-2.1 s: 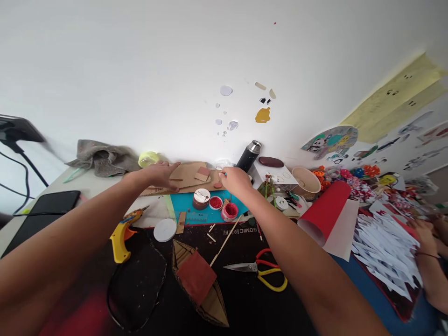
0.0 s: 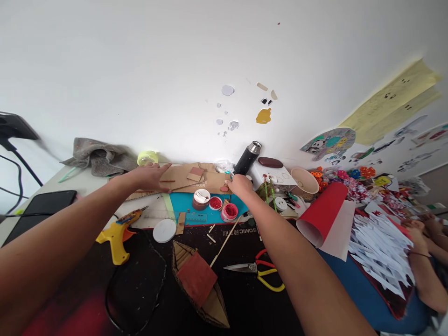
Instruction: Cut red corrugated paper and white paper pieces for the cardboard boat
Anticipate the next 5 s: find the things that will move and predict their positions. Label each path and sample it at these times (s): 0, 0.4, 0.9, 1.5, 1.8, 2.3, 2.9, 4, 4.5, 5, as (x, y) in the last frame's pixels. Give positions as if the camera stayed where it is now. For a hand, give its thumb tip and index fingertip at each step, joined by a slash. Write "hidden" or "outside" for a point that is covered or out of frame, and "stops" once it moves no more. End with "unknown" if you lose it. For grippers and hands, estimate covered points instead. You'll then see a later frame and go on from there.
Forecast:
cardboard piece printed PRESSURE COOKER: (210, 182) (209, 180) (211, 180) (222, 181) (209, 172) (209, 182) (206, 181) (217, 177) (246, 171) (229, 182)
small reddish-brown oval piece: (224, 189) (224, 189) (224, 189) (224, 189) (203, 185) (181, 181) (177, 202) stops
long plain cardboard sheet: (166, 178) (166, 177) (165, 177) (152, 182) (152, 182) (152, 182) (152, 182) hidden (172, 185) (172, 244)
left hand: (171, 192)/(170, 162) (172, 190)/(168, 162) (170, 188)/(166, 160) (220, 188)/(217, 179) (229, 192)/(224, 190) (191, 185)/(185, 183) (177, 189)/(174, 176) unknown
right hand: (225, 181)/(230, 181) (223, 177)/(230, 186) (231, 177)/(235, 186) (231, 179)/(235, 188) (231, 180)/(234, 188) (231, 180)/(234, 189) (229, 180)/(232, 189) (245, 173)/(245, 180) (276, 164)/(274, 172) (288, 197)/(278, 203)

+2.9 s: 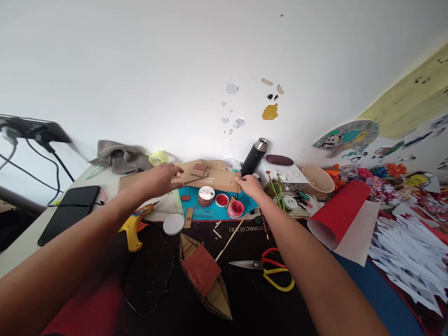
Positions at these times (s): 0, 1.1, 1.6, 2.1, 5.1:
cardboard piece printed PRESSURE COOKER: (214, 178) (223, 175) (249, 167) (229, 175) (174, 229)
scissors with red and yellow handles: (262, 266) (262, 266) (262, 266) (262, 266) (254, 285)
long plain cardboard sheet: (146, 177) hidden (176, 177) (138, 193) (138, 193)
right hand: (237, 178)/(240, 187) (252, 171)/(252, 178) (283, 161)/(282, 169) (293, 194)/(284, 200) (265, 309)/(258, 276)

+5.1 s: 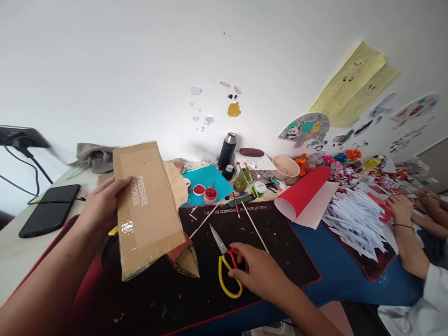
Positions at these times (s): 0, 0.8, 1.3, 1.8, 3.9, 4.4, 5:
cardboard piece printed PRESSURE COOKER: (146, 208) (164, 199) (167, 201) (170, 202) (163, 207) (156, 213) (159, 209)
scissors with red and yellow handles: (225, 256) (225, 242) (217, 238) (208, 242) (202, 244) (195, 243) (195, 241)
left hand: (136, 182)/(134, 177) (153, 170)/(151, 170) unknown
right hand: (233, 271)/(228, 248) (237, 253)/(217, 242) (222, 249)/(206, 237) (199, 246)/(194, 236) (185, 242)/(183, 242) (181, 246)/(177, 245) (171, 253)/(175, 244)

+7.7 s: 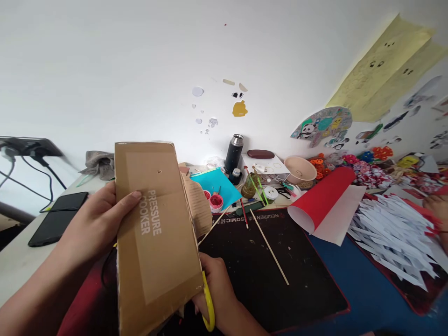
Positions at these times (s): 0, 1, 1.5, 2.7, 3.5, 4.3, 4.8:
cardboard piece printed PRESSURE COOKER: (155, 233) (146, 229) (158, 234) (150, 234) (154, 235) (156, 235) (149, 238)
scissors with red and yellow handles: (204, 274) (201, 264) (205, 266) (201, 267) (205, 270) (206, 267) (203, 269)
left hand: (153, 190)/(148, 184) (140, 181)/(138, 181) (152, 192)/(148, 187) (151, 191)/(149, 183) (145, 197)/(142, 189) (153, 194)/(150, 185) (150, 191)/(150, 182)
right hand: (180, 283)/(177, 280) (175, 270)/(175, 265) (178, 262)/(177, 266) (176, 284)/(177, 273) (182, 273)/(177, 269) (183, 271)/(179, 276) (173, 300)/(177, 286)

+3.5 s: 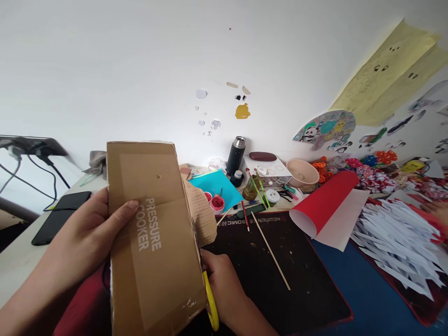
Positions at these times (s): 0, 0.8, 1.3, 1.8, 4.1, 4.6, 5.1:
cardboard piece printed PRESSURE COOKER: (154, 237) (156, 237) (149, 241) (159, 241) (159, 241) (164, 240) (158, 241)
left hand: (146, 200)/(143, 190) (154, 196)/(151, 187) (151, 193)/(151, 184) (155, 205)/(151, 193) (149, 213)/(148, 196) (156, 220)/(151, 198) (159, 205)/(158, 191)
right hand: (181, 276)/(176, 272) (182, 274)/(179, 279) (172, 304)/(176, 289) (186, 272)/(183, 279) unknown

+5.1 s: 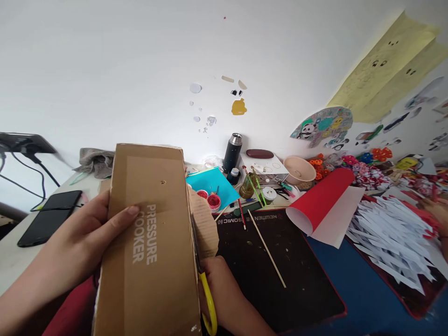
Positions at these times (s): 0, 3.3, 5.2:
cardboard piece printed PRESSURE COOKER: (150, 243) (169, 260) (169, 252)
scissors with red and yellow handles: (202, 273) (223, 303) hidden
left hand: (150, 205)/(150, 190) (155, 241)/(153, 219) (163, 229)/(162, 219)
right hand: (176, 285)/(178, 295) (187, 272)/(183, 272) unknown

